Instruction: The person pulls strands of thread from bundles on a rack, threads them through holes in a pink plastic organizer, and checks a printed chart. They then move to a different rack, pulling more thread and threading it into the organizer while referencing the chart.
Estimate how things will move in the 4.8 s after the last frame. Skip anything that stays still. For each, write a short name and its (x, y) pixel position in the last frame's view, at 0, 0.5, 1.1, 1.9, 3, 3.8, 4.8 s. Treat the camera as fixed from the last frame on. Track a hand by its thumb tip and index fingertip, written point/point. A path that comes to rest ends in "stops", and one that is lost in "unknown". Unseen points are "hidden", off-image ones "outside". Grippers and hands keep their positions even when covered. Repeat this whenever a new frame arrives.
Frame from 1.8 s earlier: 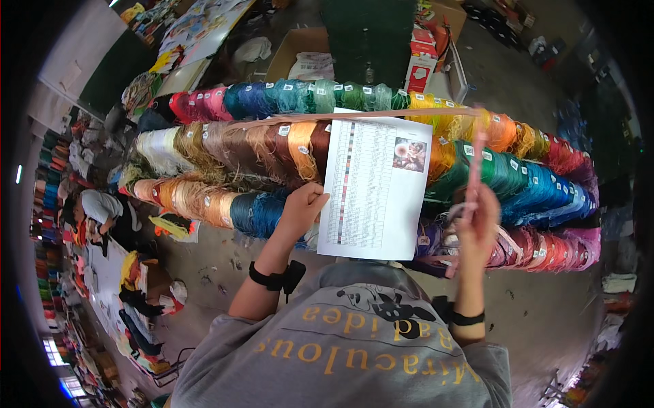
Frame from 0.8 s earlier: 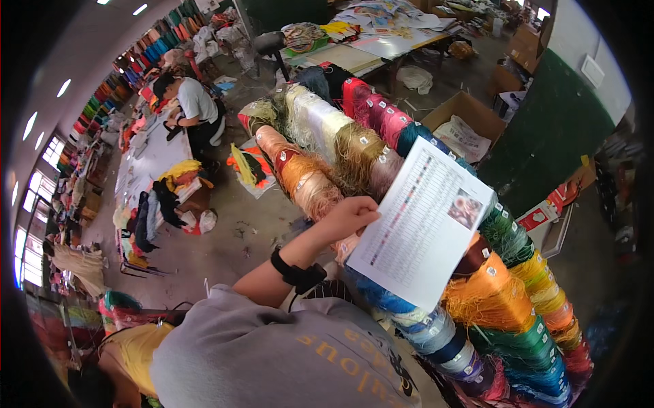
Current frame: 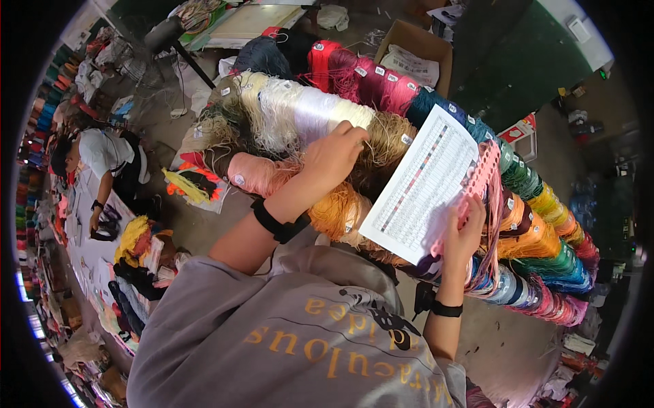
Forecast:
cream thread strands: hidden (359, 171) (385, 162) (356, 176) (455, 295) (376, 186) (483, 343)
left hand: (361, 149)/(363, 140) (353, 190)/(351, 184) (344, 129)/(338, 127) (355, 169)/(372, 165) (345, 132)/(338, 131) (355, 194)/(371, 154) (340, 134)/(335, 135)
right hand: (459, 212)/(472, 200) (436, 216)/(446, 195) (394, 175)/(381, 175) (354, 209)/(350, 211) (543, 390)/(529, 393) (416, 200)/(404, 196) (554, 395)/(557, 388)

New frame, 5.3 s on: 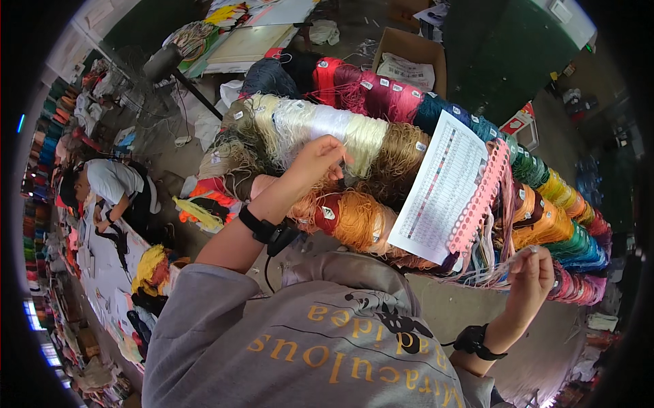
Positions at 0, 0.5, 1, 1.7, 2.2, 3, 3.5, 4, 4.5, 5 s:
cream thread strands: (503, 268) (475, 250) (473, 241) (430, 253) (553, 230) (501, 172) (488, 161) stops
left hand: (345, 150)/(346, 152) (356, 151)/(352, 151) (348, 159)/(347, 160) (404, 253)/(411, 246) (505, 265)/(508, 264) (469, 144)/(464, 144) (483, 163)/(484, 166) (483, 159)/(483, 159) stops
right hand: (535, 255)/(529, 250) (498, 242)/(491, 242) (492, 237)/(482, 238) (450, 244)/(447, 235) (596, 238)/(588, 222) (592, 223)/(594, 216) (494, 162)/(492, 161) stops

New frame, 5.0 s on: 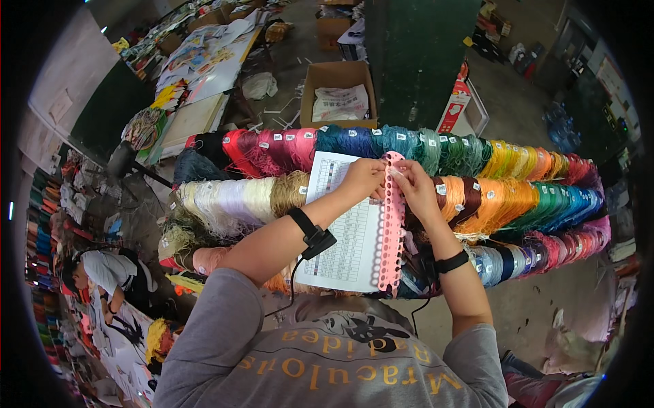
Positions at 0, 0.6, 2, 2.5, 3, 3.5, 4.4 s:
printed paper color chart: (343, 224) (343, 224) (343, 224) (343, 224) (343, 224) (343, 224) (257, 276)
pink plastic thread organizer: (391, 221) (390, 223) (388, 227) (388, 230) (389, 228) (392, 225) (404, 305)
cream thread strands: (393, 171) (393, 172) (387, 184) (344, 148) (283, 153) (280, 179) (376, 194)
left hand: (384, 174)/(389, 172) (383, 174)/(385, 175) (379, 184)/(385, 182) (348, 162)/(357, 147) (263, 143)/(266, 145) (218, 191)/(218, 192) (227, 283)/(226, 282)
right hand: (396, 175)/(397, 171) (392, 176)/(395, 167) (393, 188)/(392, 172) (381, 187)/(390, 166) (380, 187)/(389, 168) (399, 215)/(408, 189) (392, 252)/(433, 209)

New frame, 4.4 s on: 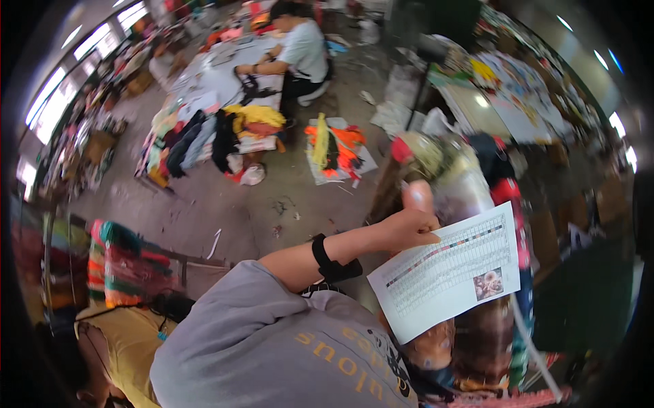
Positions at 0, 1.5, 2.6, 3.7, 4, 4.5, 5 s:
printed paper color chart: (450, 271) (143, 195) (78, 221) (66, 261) (66, 262) (66, 259) (71, 265)
pink plastic thread organizer: (501, 401) (156, 135) (85, 202) (66, 250) (66, 263) stops
left hand: (435, 241)/(429, 236) (134, 206)/(134, 210) (80, 221)/(80, 225) (68, 249)/(69, 254) (67, 247)/(69, 251) (66, 243)/(69, 246) (72, 248)/(73, 252)
right hand: (499, 373)/(524, 384) (158, 132)/(155, 131) (85, 198)/(84, 202) (64, 248)/(64, 253) (63, 262)/(64, 266) stops

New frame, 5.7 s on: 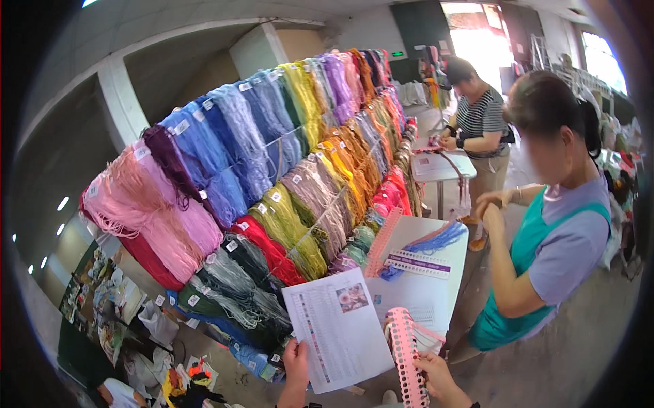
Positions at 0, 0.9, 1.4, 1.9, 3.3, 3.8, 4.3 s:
printed paper color chart: (338, 329) (374, 342) stops
pink plastic thread organizer: (407, 361) (410, 340) (405, 337) stops
left hand: (305, 342)/(309, 338) (340, 354)/(343, 354) (342, 351)/(333, 341) (149, 197)/(147, 194) (169, 207)/(173, 213) (186, 231)/(194, 231) (183, 233)/(194, 235)
right hand: (416, 363)/(414, 357) (418, 341)/(418, 331) (411, 331)/(412, 322) stops

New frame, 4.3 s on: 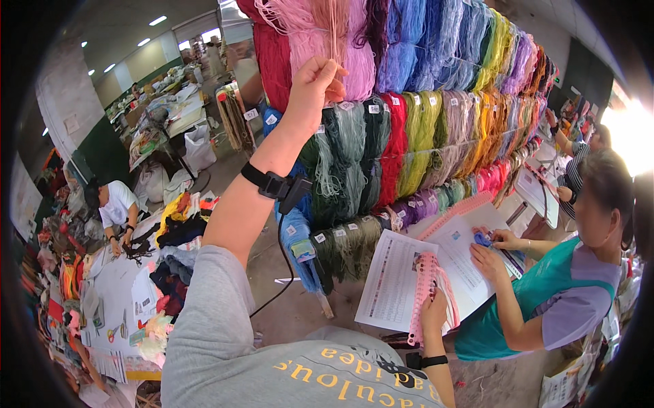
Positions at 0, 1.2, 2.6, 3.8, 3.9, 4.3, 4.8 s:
peach-pink thread strands: (334, 43) (369, 214) (487, 338) (436, 280) (445, 289) (448, 292) (443, 286)
left hand: (333, 65)/(342, 74) (399, 332)/(396, 330) (397, 267)/(397, 272) (420, 276)/(425, 275) (418, 277)/(423, 276) (418, 276)/(422, 277) (408, 267)/(409, 270)

